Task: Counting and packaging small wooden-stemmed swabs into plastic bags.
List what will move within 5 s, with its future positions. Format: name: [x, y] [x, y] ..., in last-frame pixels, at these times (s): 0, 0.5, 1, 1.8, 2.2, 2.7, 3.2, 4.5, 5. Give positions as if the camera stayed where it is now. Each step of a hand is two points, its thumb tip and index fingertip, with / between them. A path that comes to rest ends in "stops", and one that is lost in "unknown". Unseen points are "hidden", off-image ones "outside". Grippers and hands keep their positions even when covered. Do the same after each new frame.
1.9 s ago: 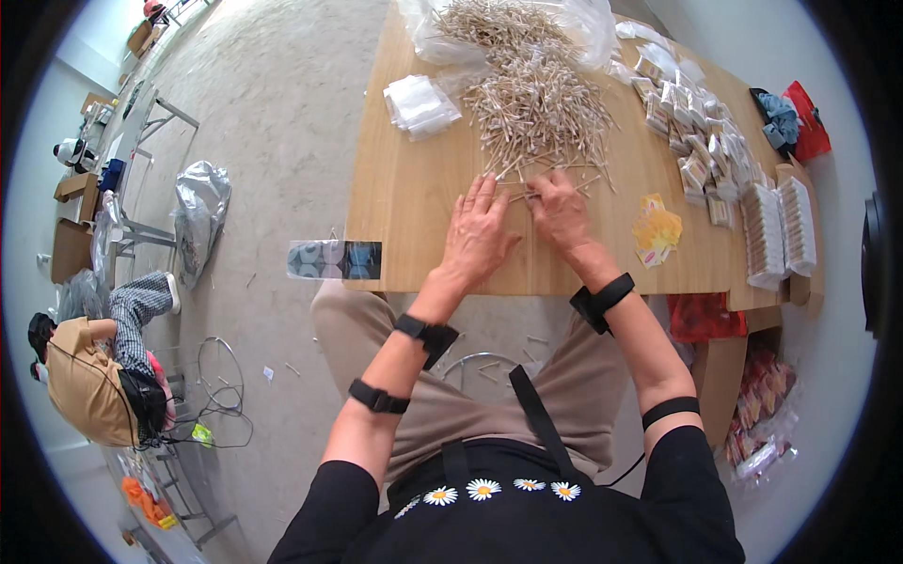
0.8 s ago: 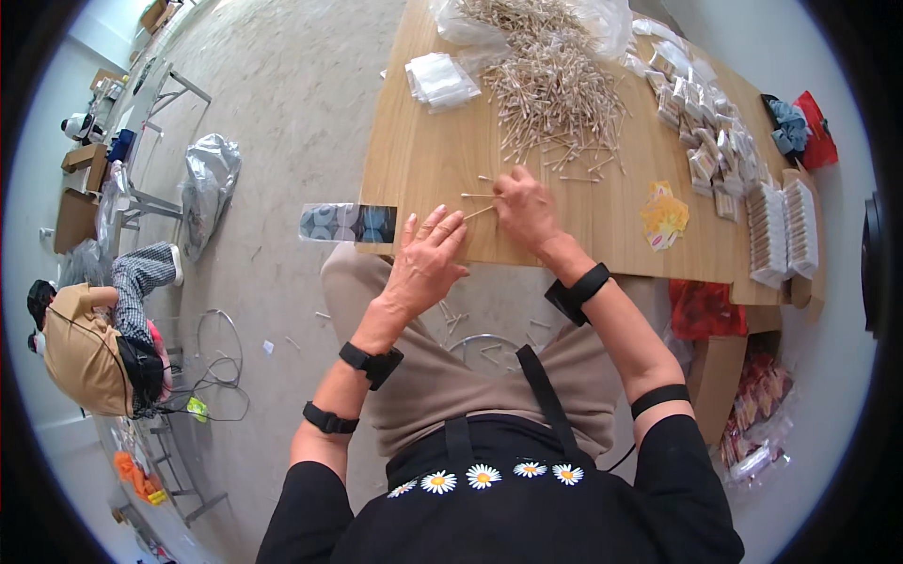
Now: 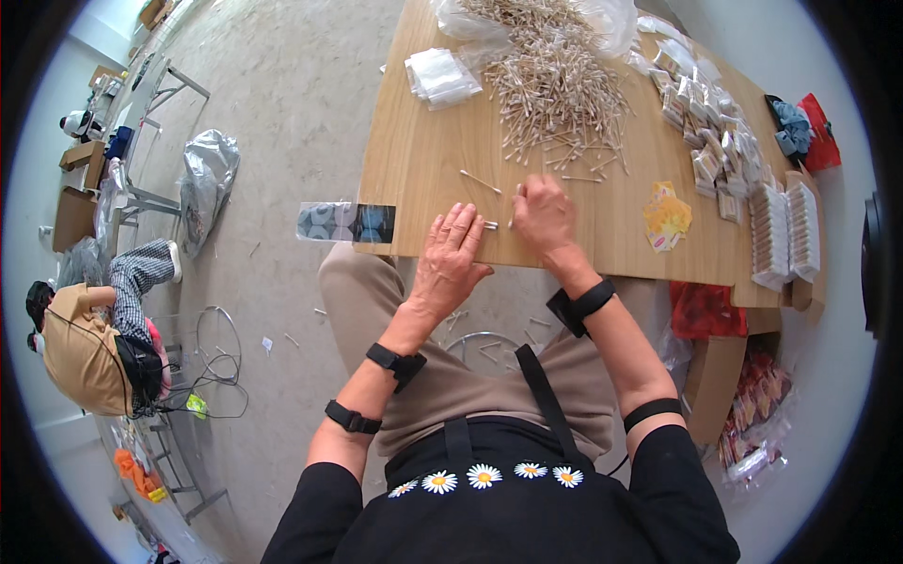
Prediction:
left hand: [484, 271]/[481, 219] [484, 274]/[481, 220] [497, 273]/[486, 207] [478, 209]/[477, 208] [469, 201]/[474, 194] [483, 253]/[479, 209] [487, 263]/[473, 213] [512, 275]/[493, 197] [510, 278]/[492, 198]
right hand: [520, 197]/[525, 194] [484, 182]/[488, 180] [545, 183]/[540, 180] [528, 154]/[537, 153] [555, 161]/[557, 159] [518, 190]/[516, 186] [517, 192]/[518, 190] [541, 175]/[538, 169] [534, 167]/[535, 162]

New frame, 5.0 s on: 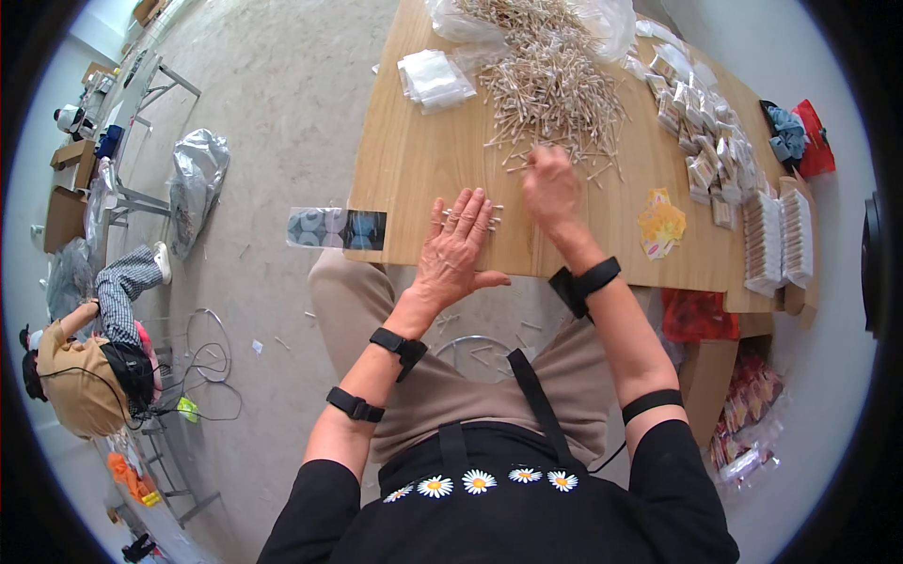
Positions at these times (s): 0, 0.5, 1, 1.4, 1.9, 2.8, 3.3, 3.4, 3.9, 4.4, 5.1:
left hand: [504, 285]/[486, 204] [506, 282]/[488, 203] [508, 280]/[490, 203] [508, 282]/[492, 204] [508, 281]/[493, 204] [509, 281]/[493, 205] [506, 281]/[493, 205] [508, 281]/[494, 207] [508, 280]/[495, 205] [513, 277]/[491, 196] [474, 283]/[473, 212]
right hand: [530, 173]/[531, 167] [517, 186]/[520, 187] [517, 199]/[518, 197] [498, 183]/[493, 177] [545, 187]/[546, 182] [529, 176]/[527, 171] [500, 175]/[500, 171] [505, 153]/[512, 151] [510, 188]/[510, 186] [502, 172]/[503, 171] [491, 289]/[503, 209]

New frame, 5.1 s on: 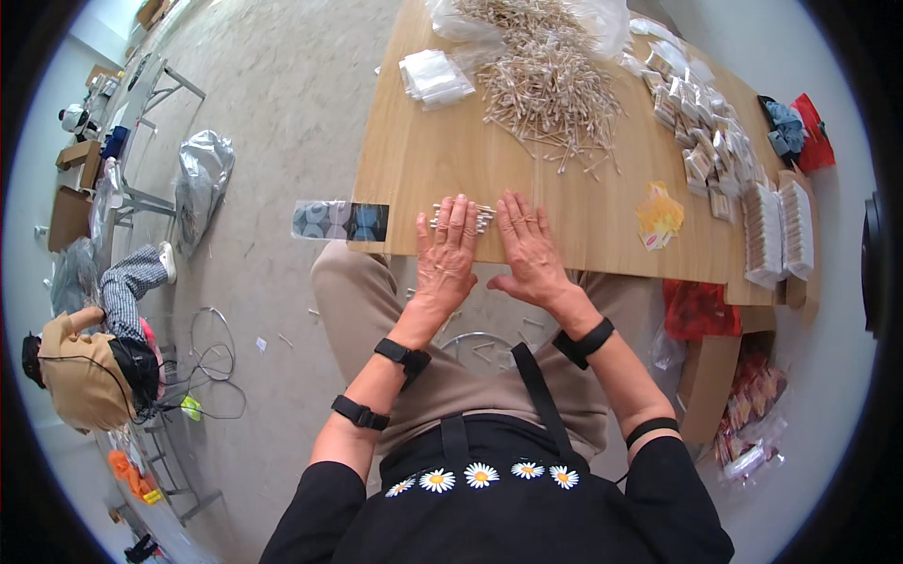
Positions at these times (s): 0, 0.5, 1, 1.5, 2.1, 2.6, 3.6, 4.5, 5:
row of wooden cotton swabs: [463, 217] [450, 215] [457, 216] [450, 222] [442, 222] [445, 221] [452, 219] [460, 220] [460, 220]
left hand: [474, 277]/[472, 206] [464, 263]/[458, 197] [448, 200]/[445, 175] [431, 187]/[435, 170] unknown
right hand: [491, 282]/[501, 203] [472, 265]/[481, 195] [454, 264]/[471, 192] [453, 261]/[460, 194] [454, 249]/[462, 193] [450, 246]/[458, 193] [453, 244]/[465, 191] [632, 224]/[662, 230] [651, 226]/[662, 229]

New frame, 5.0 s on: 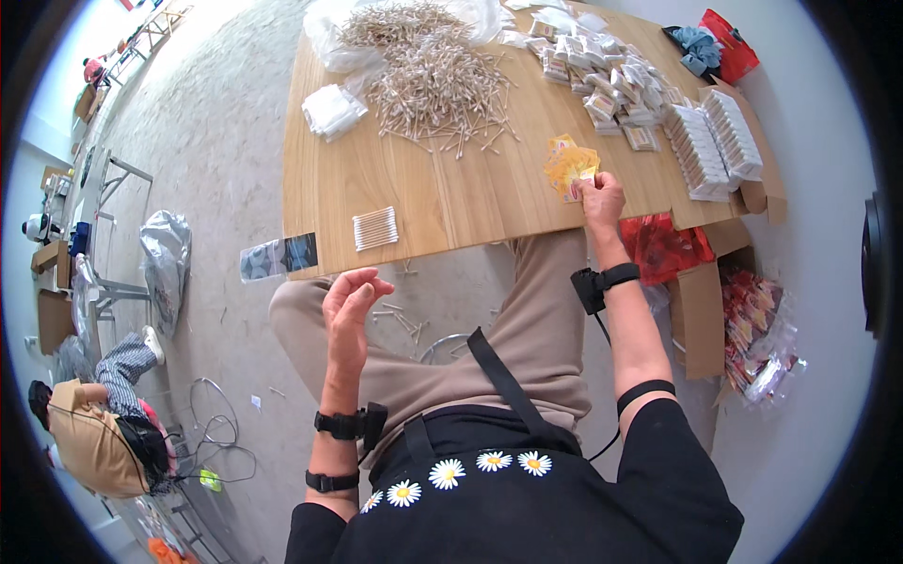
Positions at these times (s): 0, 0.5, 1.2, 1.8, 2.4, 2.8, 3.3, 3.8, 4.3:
yellow paper label: [581, 179] [425, 259] [395, 227] [386, 228] [373, 236] [374, 236] [372, 236] [371, 237] hidden
left hand: [367, 286]/[374, 273] [417, 263]/[412, 251] [370, 270]/[366, 264] [368, 271]/[363, 263] [336, 228]/[345, 211] [334, 226]/[347, 208] [337, 219]/[351, 201] [369, 274]/[362, 228] [378, 274]/[369, 227]
right hand: [574, 181]/[587, 180] [437, 259]/[440, 264] [399, 219]/[402, 224] [395, 228]/[405, 199] [389, 281]/[381, 210] [389, 273]/[381, 210] [389, 268]/[381, 211] unknown

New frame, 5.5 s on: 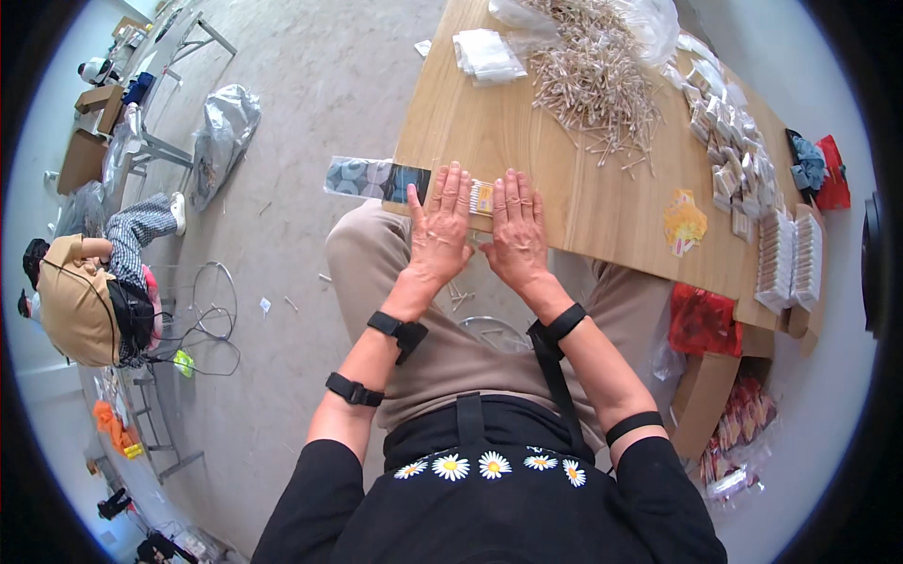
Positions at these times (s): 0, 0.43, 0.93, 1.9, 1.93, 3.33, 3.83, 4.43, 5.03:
row of wooden cotton swabs: [481, 197] [483, 199] [494, 201] [417, 188] [417, 188] [401, 183] [394, 179] stops
yellow paper label: [483, 197] [484, 198] [489, 199] [409, 186] [409, 186] [397, 181] [391, 180] stops
left hand: [470, 242]/[470, 180] [476, 246]/[471, 177] [441, 231]/[429, 188] [397, 180]/[394, 178] [397, 179]/[394, 178] [384, 175]/[384, 168] [386, 174]/[380, 175] [371, 193]/[378, 200] [386, 169]/[380, 168]
right hand: [486, 245]/[499, 184] [484, 239]/[502, 182] [492, 237]/[505, 183] [429, 228]/[427, 169] [429, 228]/[427, 169] [424, 204]/[413, 163] [402, 204]/[403, 162] stops

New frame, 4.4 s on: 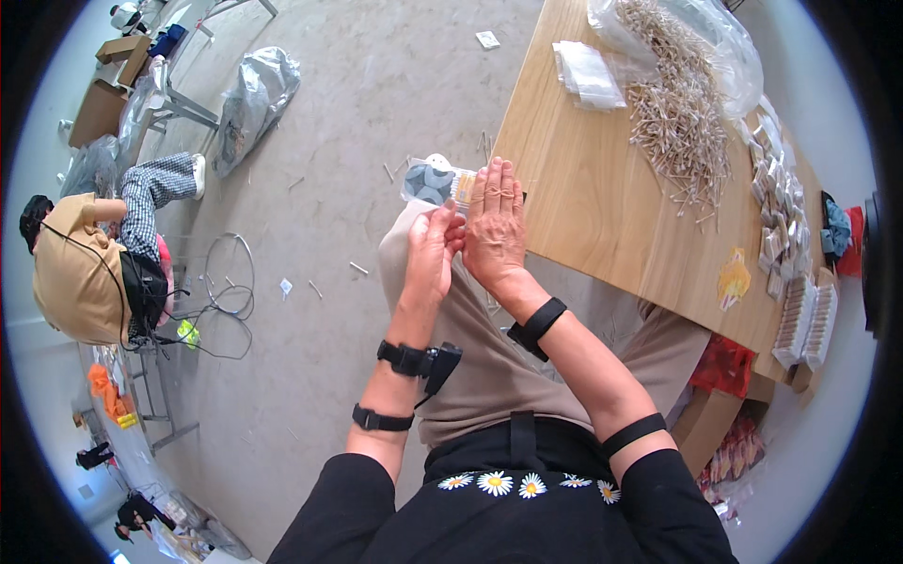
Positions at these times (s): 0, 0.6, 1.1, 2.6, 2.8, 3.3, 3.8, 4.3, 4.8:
small bunch of wooden cotton swabs: hidden hidden hidden hidden hidden hidden [643, 156] [610, 208] [612, 216]
left hand: [447, 201]/[450, 209] [463, 176]/[456, 172] [464, 176]/[456, 172] [445, 167]/[444, 167] [454, 169]/[450, 170] [452, 170]/[450, 172] [391, 209]/[382, 204] [573, 225]/[570, 196] [603, 187]/[606, 151]
right hand: [470, 222]/[486, 171] [469, 220]/[487, 171] [479, 248]/[508, 185] [473, 248]/[507, 182] [469, 246]/[508, 184] [474, 231]/[508, 182] [600, 168]/[629, 144] [585, 249]/[609, 210] [592, 257]/[620, 219]

